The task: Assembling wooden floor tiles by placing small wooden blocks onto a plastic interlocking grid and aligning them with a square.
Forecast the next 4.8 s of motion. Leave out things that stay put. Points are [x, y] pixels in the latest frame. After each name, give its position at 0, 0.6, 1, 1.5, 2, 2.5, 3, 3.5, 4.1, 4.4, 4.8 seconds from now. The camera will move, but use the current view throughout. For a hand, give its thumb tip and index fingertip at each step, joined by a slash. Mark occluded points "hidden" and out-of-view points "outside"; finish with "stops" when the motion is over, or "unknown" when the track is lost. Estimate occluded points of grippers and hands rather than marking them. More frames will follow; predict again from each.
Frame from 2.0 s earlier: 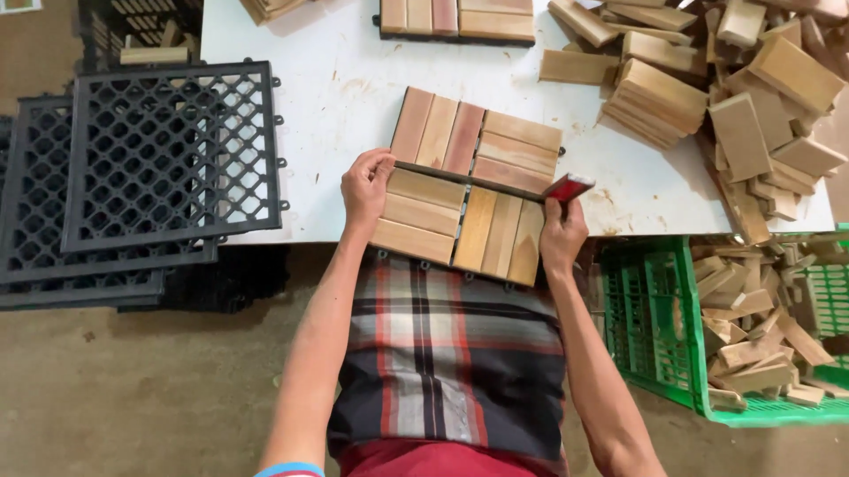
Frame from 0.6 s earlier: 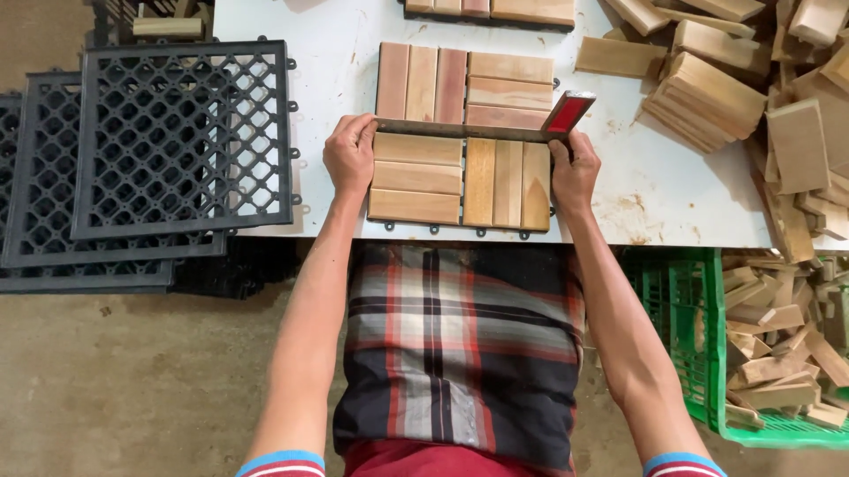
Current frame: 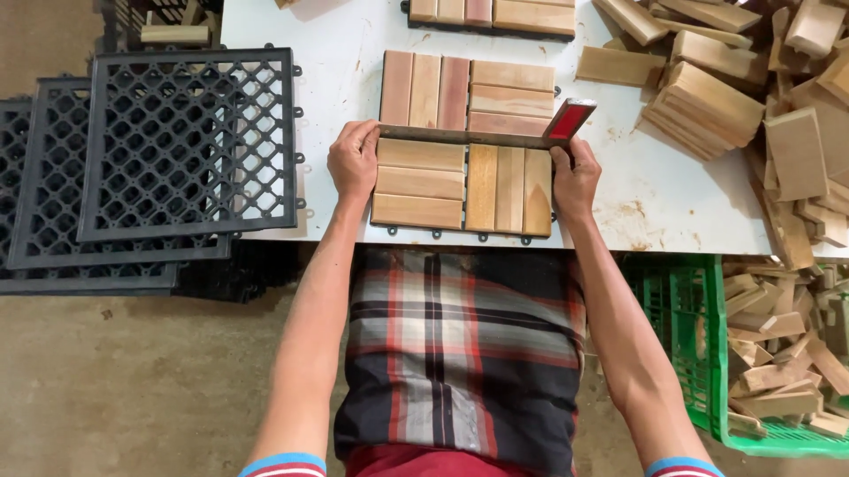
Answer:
wooden slat floor tile: [466, 143] [465, 142] [465, 142] [464, 141] [463, 145] [464, 146] [469, 149] [464, 147] [467, 149] [465, 148] [448, 161]
metal try square with red handle: [501, 138] [501, 138] [501, 137] [500, 138] [637, 170] stops
left hand: [377, 126]/[381, 124] [378, 134]/[383, 128] [380, 128]/[381, 127] [376, 124]/[377, 124] [381, 127]/[374, 121] [382, 141]/[372, 137] [389, 155]/[380, 143] [389, 152]/[383, 141] [411, 247]/[376, 191] [400, 234]/[372, 178] [383, 220]/[357, 197]
right hand: [555, 147]/[556, 132] [555, 146]/[556, 132] [557, 147]/[556, 133] [560, 147]/[558, 133] [663, 218]/[663, 210] [663, 221]/[657, 229] [459, 162]/[471, 139] [423, 156]/[455, 120] [513, 242]/[560, 194] [510, 240]/[560, 201] [524, 225]/[552, 204]

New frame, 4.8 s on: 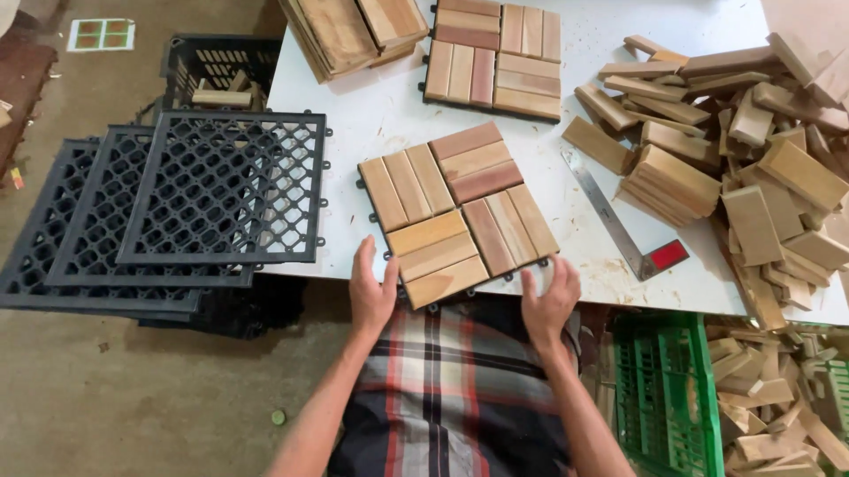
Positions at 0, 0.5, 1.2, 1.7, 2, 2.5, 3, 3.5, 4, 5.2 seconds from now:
wooden slat floor tile: [458, 211] [469, 209] [469, 225] [473, 218] [475, 212] [478, 217] [478, 236] [477, 245] [492, 187] [499, 34]
left hand: [397, 260]/[375, 238] [429, 227]/[381, 196] [474, 242]/[434, 190] [444, 310]/[439, 240] [397, 276]/[374, 250] [418, 289]/[383, 252] [417, 317]/[385, 282] [391, 273]/[384, 283] [429, 230]/[411, 209] [460, 104]/[427, 61]
right hand: [523, 271]/[548, 253] [527, 273]/[546, 256] [552, 253]/[569, 245] [572, 222]/[578, 213] [568, 271]/[572, 264] [525, 289]/[557, 262] [543, 310]/[559, 292] [554, 277]/[552, 278] [578, 226]/[564, 231] [574, 59]/[566, 73]

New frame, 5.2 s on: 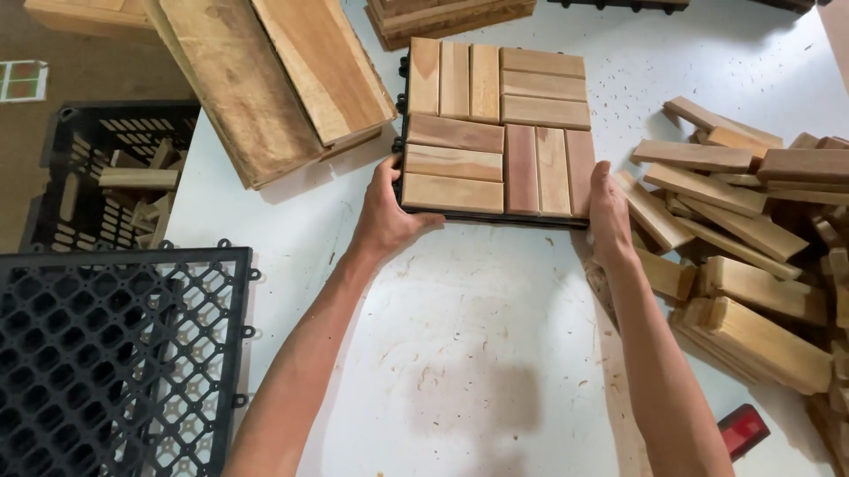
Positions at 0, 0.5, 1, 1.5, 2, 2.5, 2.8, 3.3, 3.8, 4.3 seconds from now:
right hand: [609, 166]/[592, 170] [528, 231]/[600, 172] [534, 221]/[599, 170] [501, 174]/[538, 143] [470, 155]/[501, 128] [423, 147]/[443, 116] [427, 148]/[446, 119] [447, 120]/[480, 100] [442, 122]/[472, 99] [462, 142]/[488, 115]

